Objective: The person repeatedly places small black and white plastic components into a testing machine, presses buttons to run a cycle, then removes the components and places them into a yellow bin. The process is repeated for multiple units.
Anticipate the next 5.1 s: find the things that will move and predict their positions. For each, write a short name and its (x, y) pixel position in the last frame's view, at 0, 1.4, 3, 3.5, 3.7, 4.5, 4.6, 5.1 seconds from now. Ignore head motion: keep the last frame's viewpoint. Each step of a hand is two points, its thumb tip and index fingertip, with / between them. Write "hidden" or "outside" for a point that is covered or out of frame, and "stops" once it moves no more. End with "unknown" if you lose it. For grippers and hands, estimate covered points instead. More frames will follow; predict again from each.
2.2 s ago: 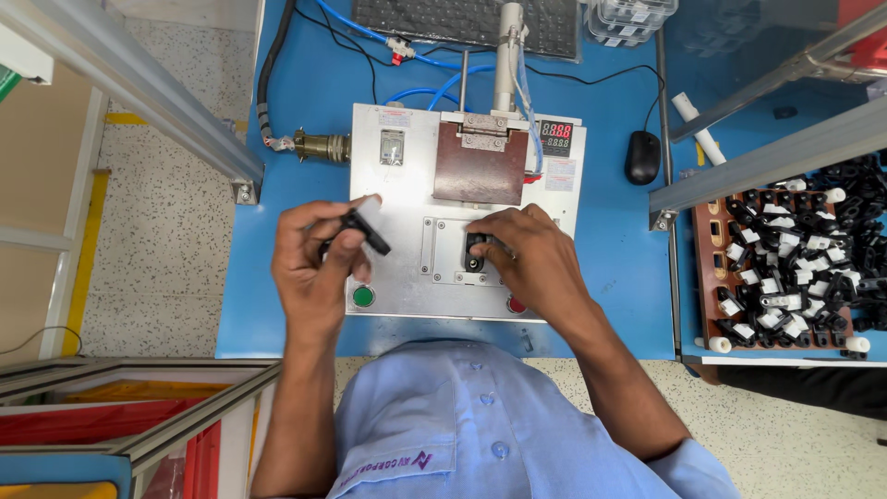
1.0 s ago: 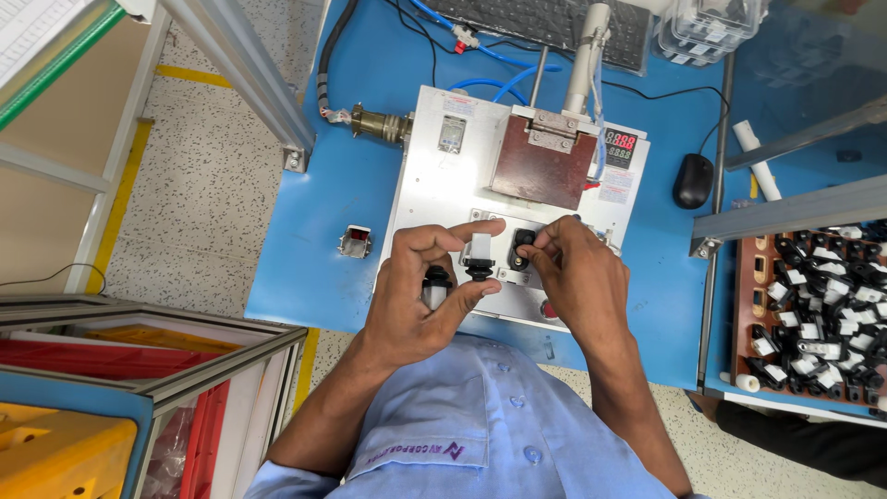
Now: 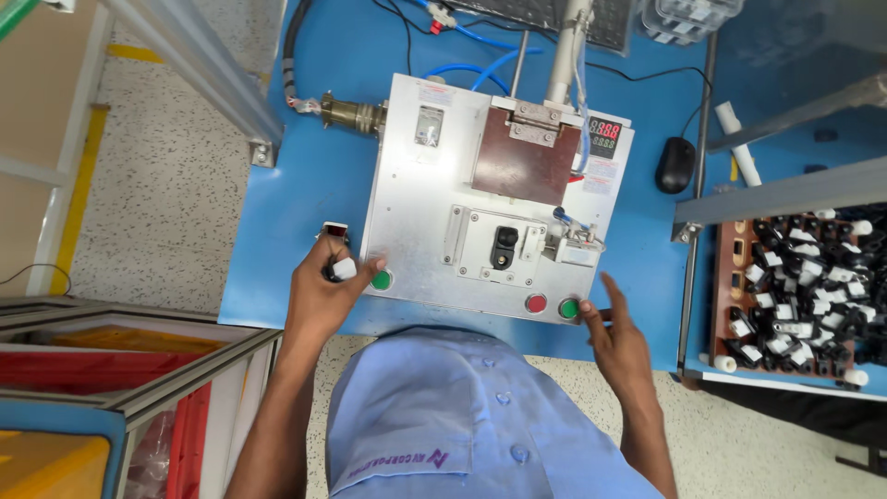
black and white plastic component: (341, 269) (497, 269) hidden hidden hidden hidden hidden hidden
left hand: (382, 263)/(348, 270) (516, 260)/(517, 232) (223, 301)/(197, 279) (489, 210)/(479, 196) (480, 211)/(477, 194) (451, 260)/(447, 228) (400, 265)/(376, 226) (362, 268)/(348, 232)
right hand: (580, 303)/(608, 274) (589, 306)/(571, 295) (523, 243)/(528, 234) (573, 378)/(585, 360) (565, 369)/(581, 356) (546, 298)/(559, 279) (550, 294)/(552, 283) (558, 291)/(546, 275)

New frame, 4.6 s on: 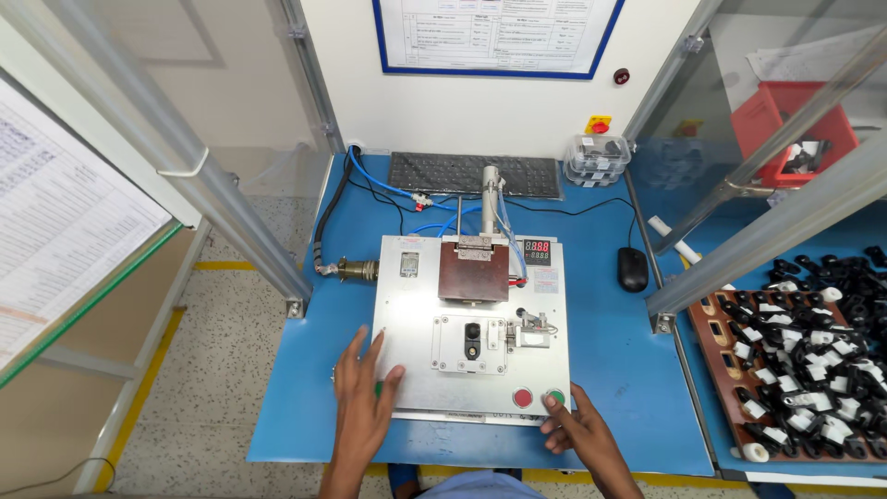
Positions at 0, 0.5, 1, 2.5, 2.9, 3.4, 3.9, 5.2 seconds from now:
black and white plastic component: (473, 341) (473, 341) (473, 341) (358, 330) (414, 356) (465, 407) hidden (373, 395)
left hand: (406, 371)/(386, 342) (379, 386)/(368, 357) (369, 378)/(356, 351) (360, 341)/(355, 319) (407, 369)/(408, 350) (470, 416)/(477, 374) (481, 437)/(487, 392) (354, 408)/(360, 384)
right hand: (550, 396)/(555, 390) (552, 388)/(544, 379) (555, 388)/(543, 378) (467, 327)/(476, 302) (473, 328)/(488, 322) (471, 331)/(487, 322) (471, 329)/(487, 320) (477, 331)/(489, 327)

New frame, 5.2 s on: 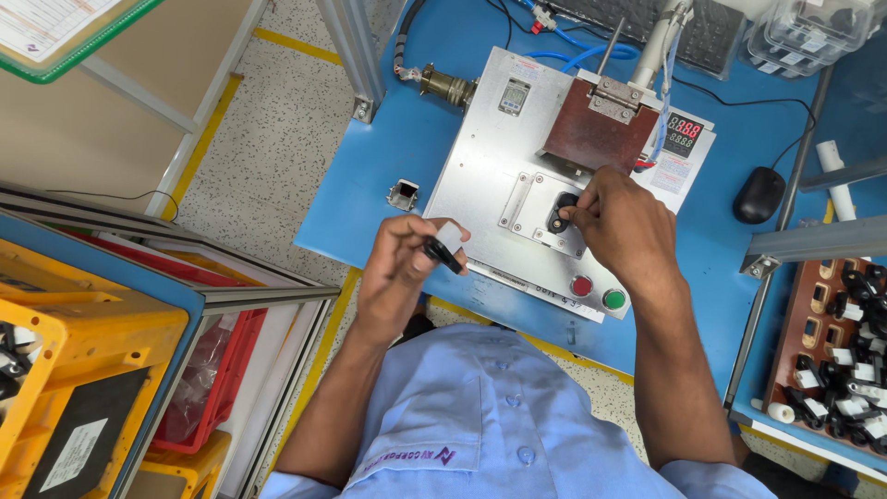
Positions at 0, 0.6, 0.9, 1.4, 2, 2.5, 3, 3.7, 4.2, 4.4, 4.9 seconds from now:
black and white plastic component: (445, 248) (377, 216) (404, 218) (405, 213) hidden hidden hidden (397, 219) (402, 214) stops
black and white plastic component: hidden hidden hidden hidden hidden (809, 286) (795, 307) (619, 291) (617, 296) stops
left hand: (425, 256)/(433, 231) (414, 205)/(398, 211) (431, 225)/(424, 205) (435, 230)/(426, 212) (575, 203)/(566, 195) (552, 192)/(542, 164) (565, 204)/(551, 175) (423, 225)/(414, 205) (431, 229)/(421, 209) stops
right hand: (572, 211)/(590, 211) (569, 243)/(574, 228) (637, 303)/(653, 286) (611, 294)/(603, 288) (701, 304)/(704, 288) (808, 296)/(841, 298) (826, 328)/(829, 314) (615, 285)/(619, 272) (601, 290)/(614, 276) stops

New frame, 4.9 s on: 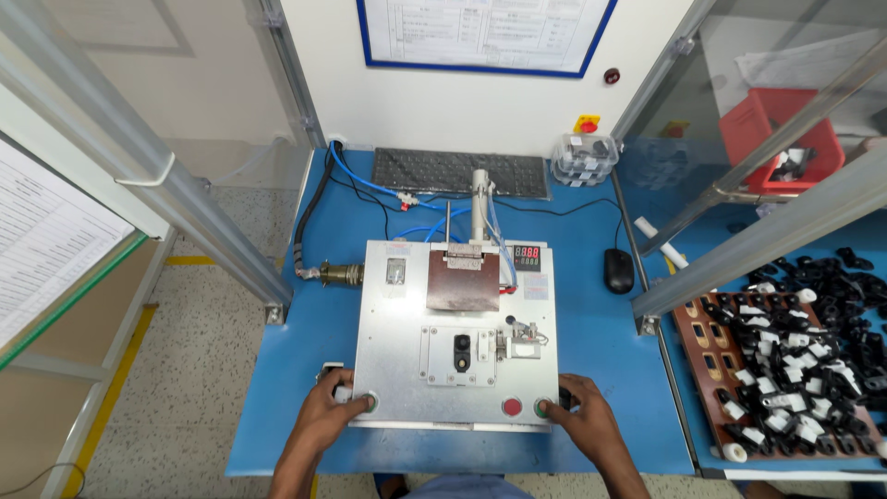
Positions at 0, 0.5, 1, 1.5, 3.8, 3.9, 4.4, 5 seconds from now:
black and white plastic component: (341, 394) (339, 387) (420, 367) (369, 358) hidden hidden hidden hidden
black and white plastic component: (462, 353) (462, 353) (462, 353) (412, 321) hidden hidden hidden hidden
black and white plastic component: (567, 398) (575, 391) (588, 398) (475, 349) (456, 348) stops
left hand: (370, 399)/(362, 381) (375, 396)/(360, 373) (448, 373)/(433, 350) (416, 338)/(401, 313) unknown
right hand: (539, 405)/(548, 379) (559, 400)/(565, 376) (587, 404)/(589, 379) (479, 349)/(477, 328) (552, 401)/(542, 400) (551, 400)/(542, 399) (537, 397)/(531, 389) (542, 408)/(532, 389)

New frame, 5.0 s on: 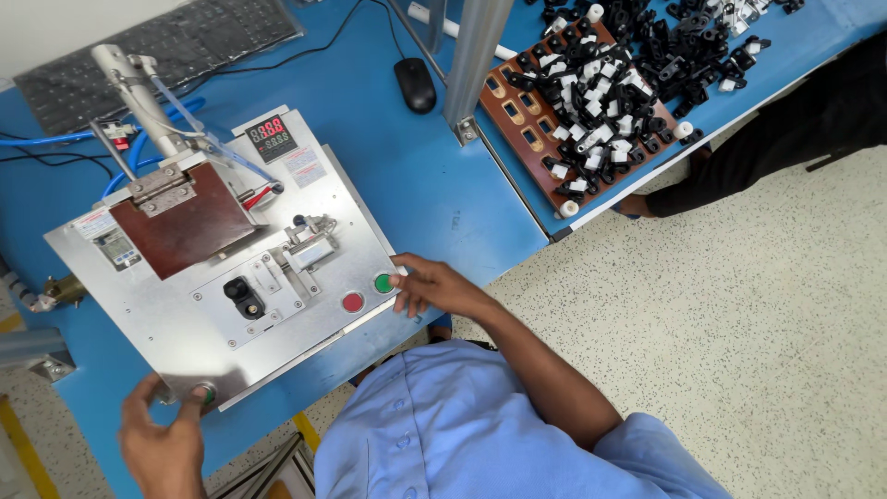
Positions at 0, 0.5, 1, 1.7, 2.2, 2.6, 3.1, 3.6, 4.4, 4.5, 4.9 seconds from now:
black and white plastic component: (244, 298) (244, 298) (244, 298) (244, 298) (244, 298) (244, 298) (244, 298) (244, 298) (43, 376) (59, 382) (156, 368)
black and white plastic component: hidden (569, 183) (558, 173) (433, 203) (401, 236) (405, 247) (420, 258) (408, 242) (254, 288) stops
left hand: (205, 392)/(159, 378) (209, 281)/(187, 284) (231, 302)/(175, 283) (229, 283)/(200, 275) (188, 380)/(151, 376) (216, 375)/(196, 365) (226, 396)/(198, 389) (188, 371)/(154, 357) (31, 404)/(6, 375) (62, 411)/(31, 384) (169, 388)/(126, 388)
right hand: (395, 281)/(385, 267) (553, 195)/(584, 186) (555, 181)/(563, 165) (427, 207)/(419, 186) (385, 249)/(378, 231) (377, 267)/(379, 237) (398, 285)/(396, 246) (410, 250)/(396, 228) (240, 297)/(227, 279) (247, 285)/(238, 251) (248, 285)/(255, 273)

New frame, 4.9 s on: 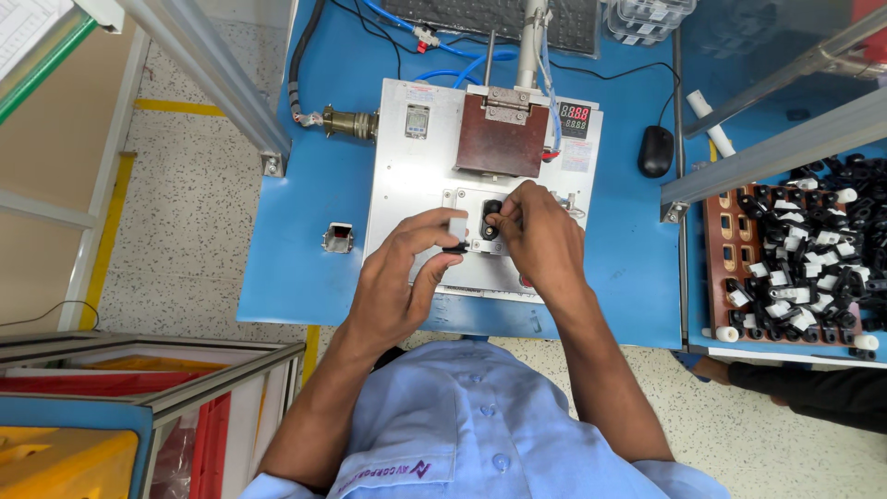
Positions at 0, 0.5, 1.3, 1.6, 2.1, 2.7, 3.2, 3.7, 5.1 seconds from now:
black and white plastic component: (456, 236) (479, 237) (350, 242) (347, 282) (332, 259) hidden hidden hidden hidden
black and white plastic component: (491, 219) (488, 219) (470, 218) stops
black and white plastic component: hidden hidden hidden hidden hidden (767, 305) (797, 324) (729, 248) (585, 276)
left hand: (455, 257)/(443, 236) (476, 266)/(450, 233) (353, 247)/(338, 240) (367, 265)/(360, 246) (360, 261)/(347, 247) (494, 194)/(486, 190) (471, 209)/(455, 185) (467, 210)/(459, 182) (394, 226)/(376, 202)
right hand: (496, 216)/(511, 211) (493, 219)/(503, 214) (588, 277)/(616, 254) (561, 276)/(551, 262) (557, 278)/(546, 268) (771, 300)/(762, 303) (811, 335)/(830, 329) (749, 260)/(750, 249) (562, 296)/(580, 264)

